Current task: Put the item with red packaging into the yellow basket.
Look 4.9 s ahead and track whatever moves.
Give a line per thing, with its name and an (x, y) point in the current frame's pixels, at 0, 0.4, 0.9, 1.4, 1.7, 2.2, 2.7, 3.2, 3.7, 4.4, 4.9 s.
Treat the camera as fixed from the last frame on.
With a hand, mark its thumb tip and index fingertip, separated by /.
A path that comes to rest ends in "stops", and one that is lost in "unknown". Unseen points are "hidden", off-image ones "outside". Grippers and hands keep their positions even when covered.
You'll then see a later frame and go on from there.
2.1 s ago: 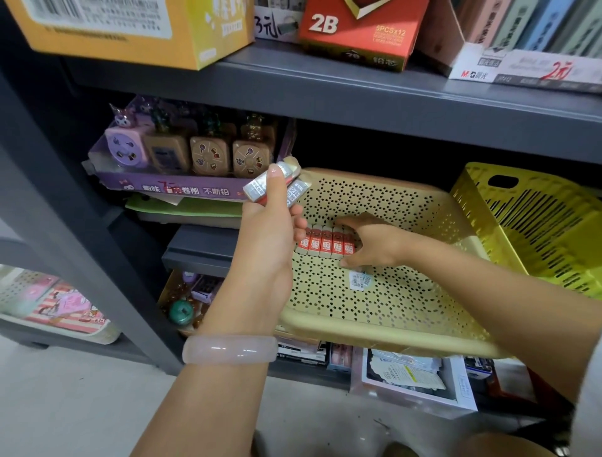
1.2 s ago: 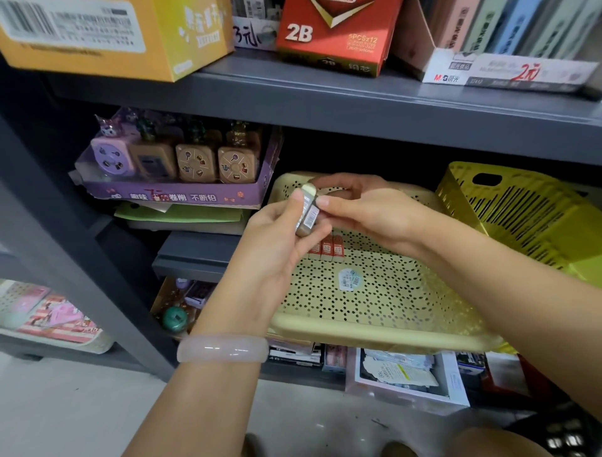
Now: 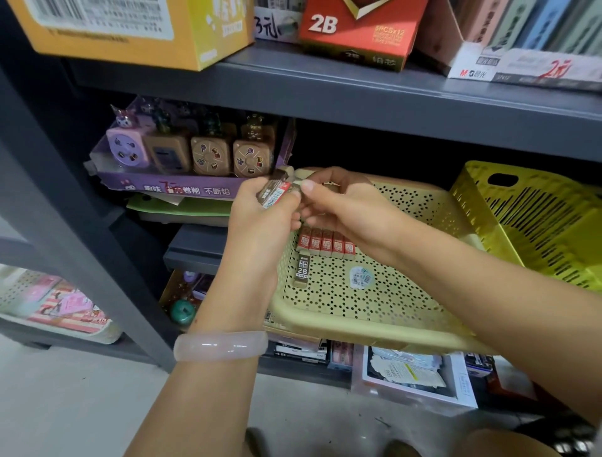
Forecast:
gray 2B eraser: hidden (305, 202) (318, 269) stops
red eraser: (277, 195) (296, 192) (290, 195) (294, 194) (318, 195) (363, 234) (361, 243) (359, 248) stops
gray 2B eraser: (270, 188) (276, 192) (272, 192) (276, 192) (293, 191) (306, 185) (317, 187) (330, 198) (326, 266) (325, 271) (324, 271)
left hand: (291, 189)/(283, 176) (288, 186)/(285, 176) (281, 186)/(277, 176) (286, 186)/(284, 177) (307, 186)/(306, 179) (305, 179)/(304, 181) (313, 186)/(311, 183) (315, 191)/(316, 193) (296, 186)/(309, 189) (299, 187)/(314, 191) (314, 196)/(331, 199)
right hand: (303, 181)/(303, 187) (315, 191)/(317, 191) (314, 251)/(320, 248) (307, 288)/(318, 266) (326, 196)/(314, 212) (360, 213)/(363, 220) (362, 224)/(362, 224) (338, 183)/(338, 186) (331, 246)/(328, 251) (327, 262)/(325, 252) (324, 284)/(330, 260)

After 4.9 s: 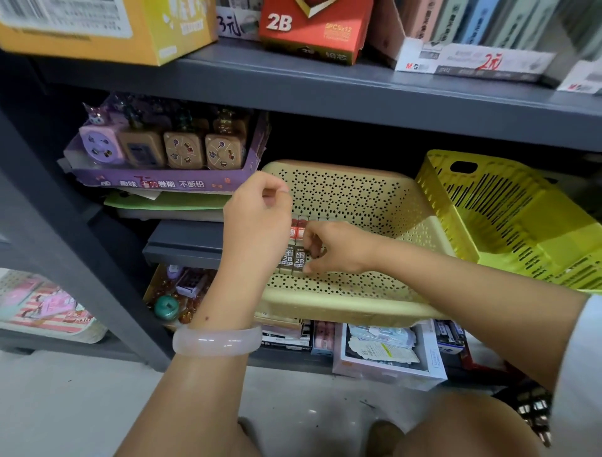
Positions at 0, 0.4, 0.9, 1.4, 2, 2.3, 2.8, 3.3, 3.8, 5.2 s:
left hand: (282, 184)/(297, 185) (451, 223)/(472, 217) outside (597, 368)/outside (468, 391)/(440, 394) (483, 416)/(433, 395) (476, 395)/(451, 396) (502, 394)/(483, 398) (507, 395)/(486, 395) (463, 236)/(457, 235)
right hand: (298, 269)/(303, 246) (440, 248)/(451, 260) outside (557, 398)/(527, 394) (521, 410)/(493, 390) (520, 403)/(496, 387) (517, 398)/(492, 383) (516, 398)/(492, 379) (510, 399)/(491, 378) (462, 229)/(443, 208)

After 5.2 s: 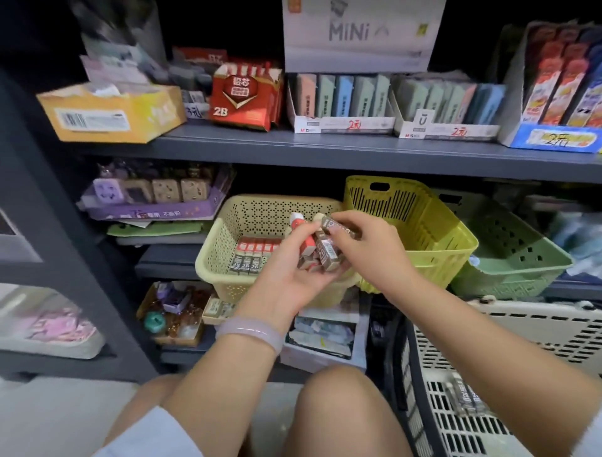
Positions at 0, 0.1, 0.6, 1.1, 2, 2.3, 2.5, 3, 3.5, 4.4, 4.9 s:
gray 2B eraser: (335, 226) (313, 212) (261, 217) (266, 253) (256, 260) stops
gray 2B eraser: hidden hidden hidden hidden (239, 213) (271, 231) (267, 257) stops
red eraser: hidden hidden hidden (233, 216) (235, 221) (234, 218) (233, 217) (235, 218) (235, 219) (256, 215) (291, 246)
red eraser: (298, 223) (281, 214) (237, 215) (211, 201) (217, 203) (213, 201) (214, 201) (216, 201) (217, 202) (230, 209) (226, 205)
gray 2B eraser: hidden hidden hidden hidden (207, 209) (205, 208) (205, 208) (207, 209) (208, 209) (220, 214) (216, 211)
left hand: (330, 226)/(332, 228) (310, 216)/(314, 218) (264, 216)/(264, 218) (238, 202)/(234, 209) (243, 210)/(239, 212) (240, 205)/(232, 209) (240, 205)/(233, 209) (242, 205)/(234, 210) (243, 205)/(235, 210) (251, 217)/(244, 214) (248, 212)/(242, 214)
right hand: (329, 222)/(323, 212) (311, 210)/(307, 204) (261, 219)/(251, 206) (269, 253)/(273, 252) (240, 216)/(236, 216) (269, 226)/(273, 228) (267, 259)/(270, 252) (270, 260)/(273, 255) (267, 256)/(270, 255) (257, 206)/(260, 200) (293, 239)/(294, 244)

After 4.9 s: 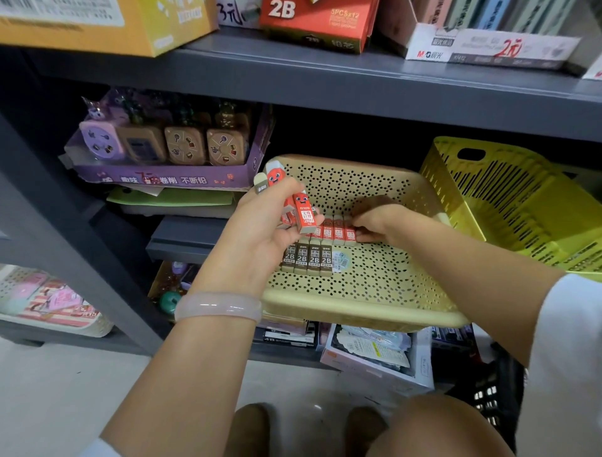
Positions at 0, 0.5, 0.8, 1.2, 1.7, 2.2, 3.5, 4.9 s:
gray 2B eraser: hidden hidden hidden (343, 210) (337, 259) stops
red eraser: (305, 212) (307, 210) (308, 216) (305, 207) (304, 205) (312, 209) (361, 234) (361, 234)
red eraser: (276, 175) (277, 176) (283, 182) (280, 178) (278, 179) (287, 185) (297, 185) (350, 257)
gray 2B eraser: (261, 184) (263, 186) (267, 188) (263, 184) (263, 186) (269, 190) (277, 191) (276, 188)
left hand: (308, 188)/(297, 189) (312, 189)/(301, 188) (314, 196)/(303, 191) (308, 191)/(291, 182) (308, 189)/(294, 183) (319, 189)/(310, 188) (321, 192)/(310, 189) (301, 197)/(303, 194)
right hand: (352, 221)/(349, 226) (300, 185)/(294, 197) (298, 189)/(292, 202) (345, 192)/(345, 200) (338, 242)/(341, 241) (310, 179)/(299, 194) (305, 186)/(302, 189) (327, 282)/(334, 237)

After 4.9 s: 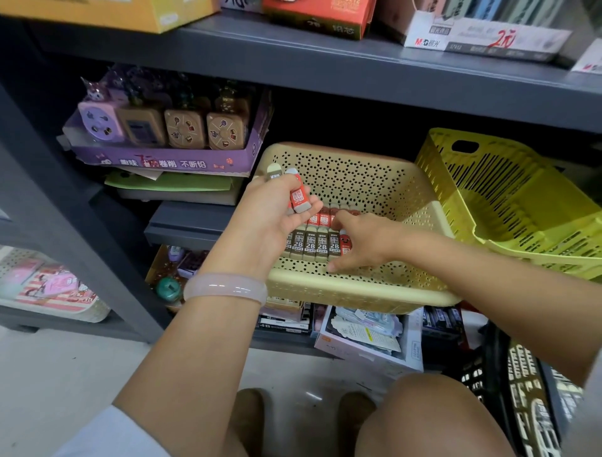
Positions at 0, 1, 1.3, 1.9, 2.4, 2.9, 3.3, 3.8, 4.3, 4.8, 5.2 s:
red eraser: (345, 244) (347, 246) (347, 246) (347, 246) (348, 246) (373, 219) (376, 221) (377, 223) stops
red eraser: (300, 197) (344, 184) (366, 217) (358, 221) (362, 222) stops
red eraser: (292, 175) (288, 168) (291, 169) (296, 179) (295, 183) (295, 184) (298, 183) (297, 184) (319, 184) (389, 220) (390, 224)
gray 2B eraser: (275, 172) (273, 172) (275, 169) (278, 172) (277, 172) (278, 173) (280, 172) (279, 172) (295, 187) stops
left hand: (300, 182)/(302, 179) (300, 173)/(301, 172) (300, 165)/(304, 170) (301, 166)/(307, 173) (301, 169)/(308, 175) (301, 168)/(308, 174) (303, 167)/(308, 172) (302, 168)/(309, 174) (317, 177)/(312, 184) (309, 176)/(309, 181) (307, 188)/(315, 190)
right hand: (323, 267)/(331, 225) (345, 166)/(344, 171) (362, 198)/(365, 205) (346, 210)/(355, 212) (339, 266)/(340, 235) (371, 230)/(375, 227) (370, 238)/(374, 225) (362, 238)/(367, 220) (319, 169)/(316, 167) (384, 196)/(384, 189) (388, 208)/(386, 204)

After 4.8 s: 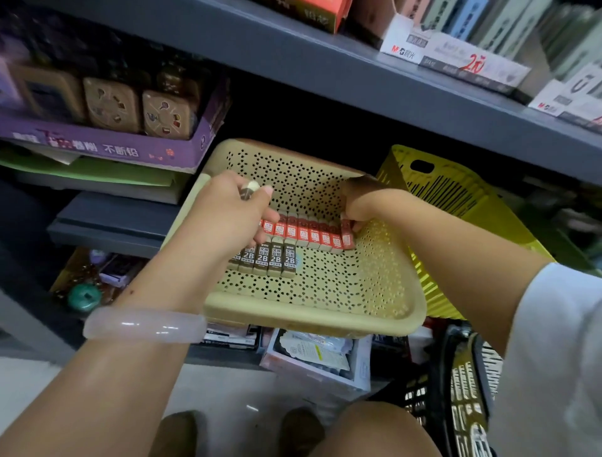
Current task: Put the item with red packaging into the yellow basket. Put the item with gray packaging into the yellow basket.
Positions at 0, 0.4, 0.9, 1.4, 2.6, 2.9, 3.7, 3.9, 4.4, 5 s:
gray 2B eraser: (249, 190) (254, 194) (253, 196) (269, 211) (307, 262) stops
left hand: (266, 180)/(265, 186) (263, 194)/(271, 197) (263, 195)/(269, 198) (276, 183)/(269, 182) (211, 201)/(217, 173) (253, 181)/(259, 174) (335, 221)/(350, 225) (406, 231)/(431, 237) (567, 432)/(573, 439) (487, 406)/(467, 394)
right hand: (344, 208)/(344, 201) (347, 221)/(346, 217) (341, 254)/(338, 230) (270, 218)/(246, 197) (305, 250)/(307, 247) (310, 276)/(319, 260) (327, 252)/(330, 257) (405, 269)/(404, 281) outside (485, 411)/(473, 388)

